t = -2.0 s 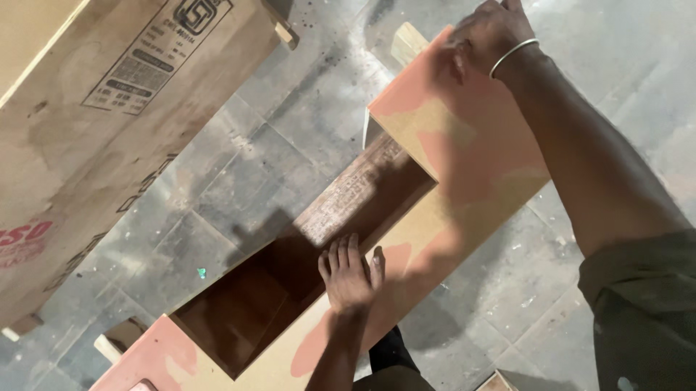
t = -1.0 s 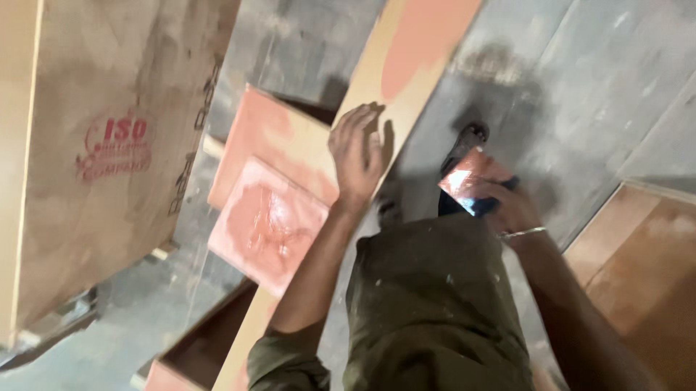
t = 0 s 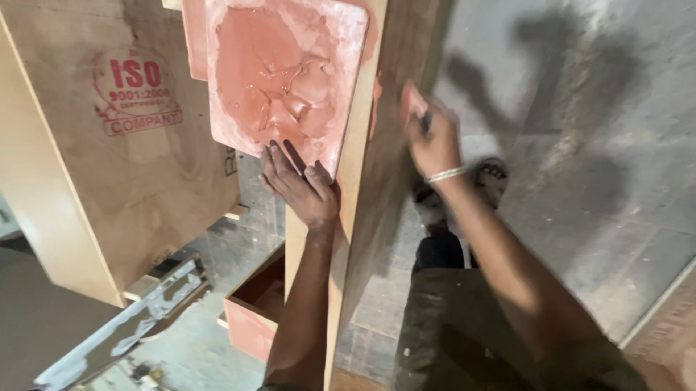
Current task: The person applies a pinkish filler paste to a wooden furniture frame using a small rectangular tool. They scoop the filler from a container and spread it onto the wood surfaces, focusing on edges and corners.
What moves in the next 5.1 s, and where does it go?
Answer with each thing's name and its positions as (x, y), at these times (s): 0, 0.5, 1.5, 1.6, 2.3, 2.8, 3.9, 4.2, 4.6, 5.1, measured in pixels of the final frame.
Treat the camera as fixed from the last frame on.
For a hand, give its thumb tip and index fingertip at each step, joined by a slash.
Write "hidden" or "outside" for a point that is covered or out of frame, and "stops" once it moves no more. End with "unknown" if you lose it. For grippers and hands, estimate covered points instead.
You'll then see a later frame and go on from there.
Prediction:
small rectangular putty scraper: (414, 109) (382, 191) (385, 229) (382, 215) (365, 251) (368, 231) (367, 299) (377, 248) (295, 114) (333, 106)
left hand: (307, 166)/(272, 146) (299, 176)/(276, 154) (302, 259)/(286, 239) (303, 261)/(287, 240) (312, 263)/(293, 239) (314, 265)/(296, 241) (312, 300)/(295, 277) (312, 295)/(290, 273) stops
right hand: (413, 117)/(407, 90) (390, 198)/(382, 180) (384, 240)/(375, 229) (385, 224)/(376, 218) (369, 253)/(355, 236) (375, 235)/(356, 221) (368, 309)/(360, 292) (383, 253)/(372, 245) (297, 118)/(315, 112) (343, 115)/(334, 110)

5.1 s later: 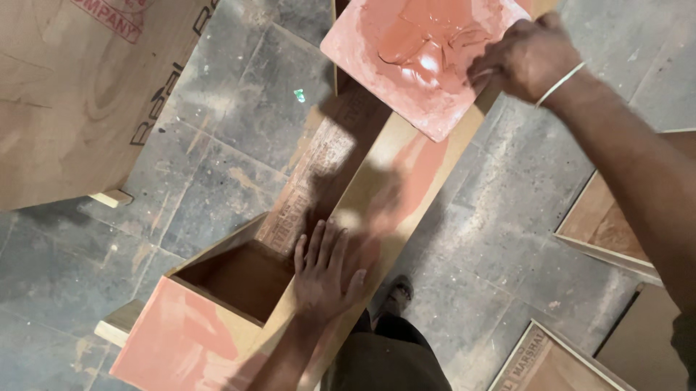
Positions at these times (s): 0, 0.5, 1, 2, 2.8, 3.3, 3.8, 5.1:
small rectangular putty scraper: (482, 72) (482, 48) (474, 220) (396, 235) (383, 237) (371, 203) (385, 225) (479, 74)
left hand: (359, 268)/(342, 231) (359, 267)/(340, 227) (373, 253)/(358, 218) (375, 247)/(362, 210) (385, 257)/(373, 213) unknown
right hand: (489, 82)/(477, 77) (501, 47)/(489, 46) (479, 225)/(472, 215) (398, 234)/(397, 227) (382, 242)/(379, 240) (361, 210)/(360, 210) (393, 234)/(388, 227) (482, 76)/(484, 65)

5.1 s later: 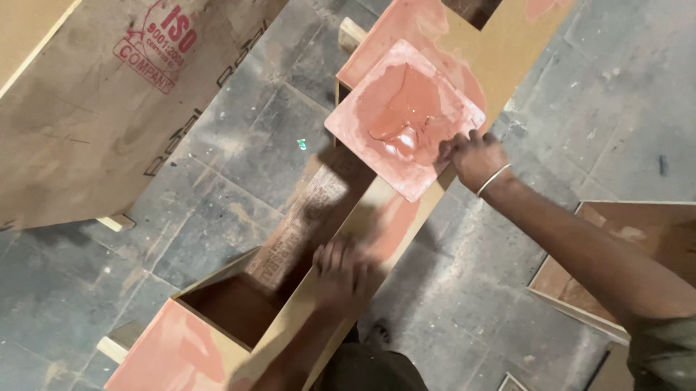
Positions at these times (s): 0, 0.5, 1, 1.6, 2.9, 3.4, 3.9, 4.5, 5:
small rectangular putty scraper: (448, 155) (414, 138) (465, 220) (387, 300) (368, 336) (349, 357) (318, 375) outside outside
left hand: (364, 267)/(350, 236) (390, 207)/(368, 181) (367, 243)/(357, 214) (345, 303)/(343, 278) (348, 307)/(347, 282) (342, 301)/(342, 278) (340, 299)/(342, 277) (330, 311)/(336, 291) outside/(298, 382)
right hand: (451, 157)/(452, 149) (416, 161)/(412, 142) (470, 221)/(467, 211) (380, 314)/(376, 311) (362, 346)/(366, 327) (343, 370)/(345, 353) outside/(318, 373) outside outside

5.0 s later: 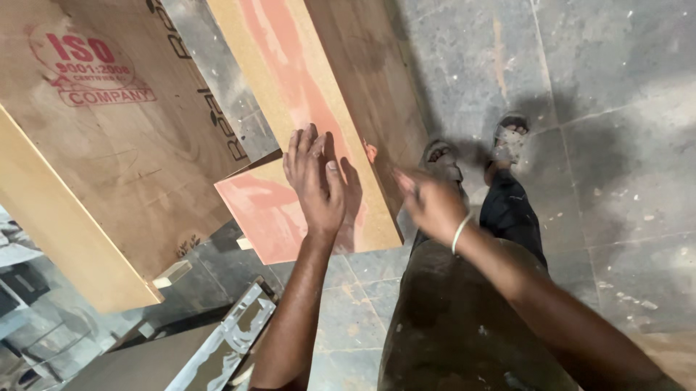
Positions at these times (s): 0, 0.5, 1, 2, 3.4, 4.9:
small rectangular putty scraper: (402, 180) (413, 236) (413, 203) (379, 269) (366, 263) (322, 260)
left hand: (331, 160)/(324, 135) (347, 176)/(346, 151) (359, 220)/(364, 180) (421, 223)/(447, 214) (435, 219)/(455, 220) (363, 225)/(400, 231)
right hand: (400, 184)/(389, 161) (420, 234)/(399, 214) (414, 222)/(399, 196) (374, 272)/(370, 266) (351, 267)/(365, 261) (318, 263)/(327, 255)

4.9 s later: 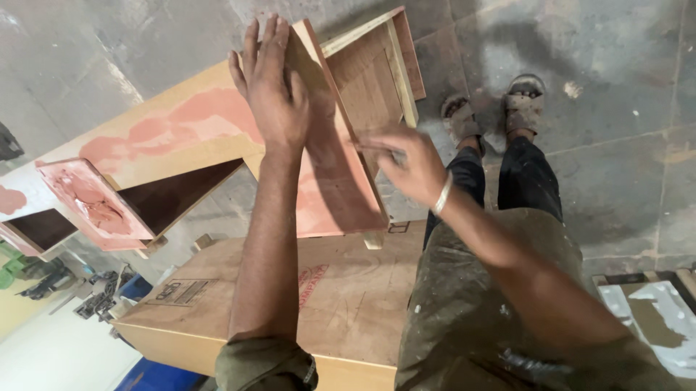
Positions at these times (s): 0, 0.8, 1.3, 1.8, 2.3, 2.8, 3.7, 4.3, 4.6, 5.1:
small rectangular putty scraper: (375, 148) (388, 189) (407, 250) (168, 229) (97, 214) (77, 222) (125, 224) (618, 153) (630, 17) (445, 58)
left hand: (287, 76)/(282, 18) (328, 224)/(321, 191) (306, 287)/(282, 271) (201, 258)/(189, 250) (169, 214)/(169, 206) (165, 216)/(165, 210) (157, 237)/(166, 227) (464, 163)/(473, 147) (505, 98)/(517, 93) (414, 115)/(423, 105)
right hand: (385, 155)/(363, 139) (407, 204)/(392, 185) (406, 250)/(399, 239) (165, 231)/(167, 226) (92, 210)/(81, 209) (100, 231)/(95, 230) (122, 226)/(126, 221) (640, 149)/(617, 117) (645, 25)/(625, 3) (452, 62)/(433, 44)

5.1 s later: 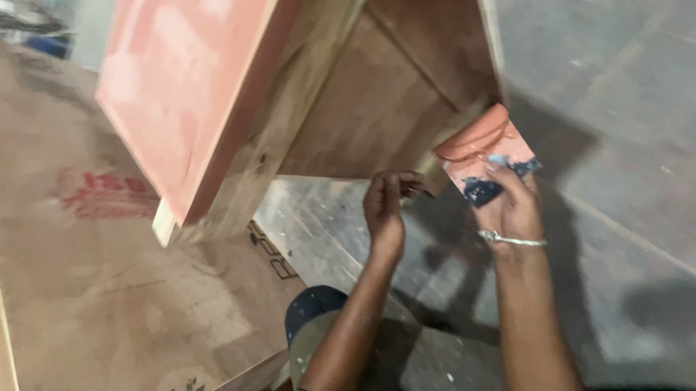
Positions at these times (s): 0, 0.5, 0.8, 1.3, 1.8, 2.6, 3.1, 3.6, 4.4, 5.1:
small rectangular putty scraper: (487, 155) (292, 150) (284, 205) (273, 222) (285, 208) (476, 193) (474, 219) (483, 213) (485, 204) outside
left hand: (390, 174)/(411, 177) (290, 214)/(268, 184) (248, 233)/(233, 189) (216, 244)/(241, 181) (218, 240)/(240, 179) (352, 187)/(362, 189) (370, 195)/(376, 197) (391, 177)/(402, 193) (453, 178)/(460, 175) (459, 150)/(472, 212)
right hand: (489, 166)/(493, 129) (289, 163)/(282, 140) (293, 197)/(284, 176) (284, 217)/(266, 192) (295, 197)/(285, 185) (477, 191)/(474, 187) (479, 219)/(477, 214) (488, 208)/(488, 205) (489, 205)/(487, 201) outside

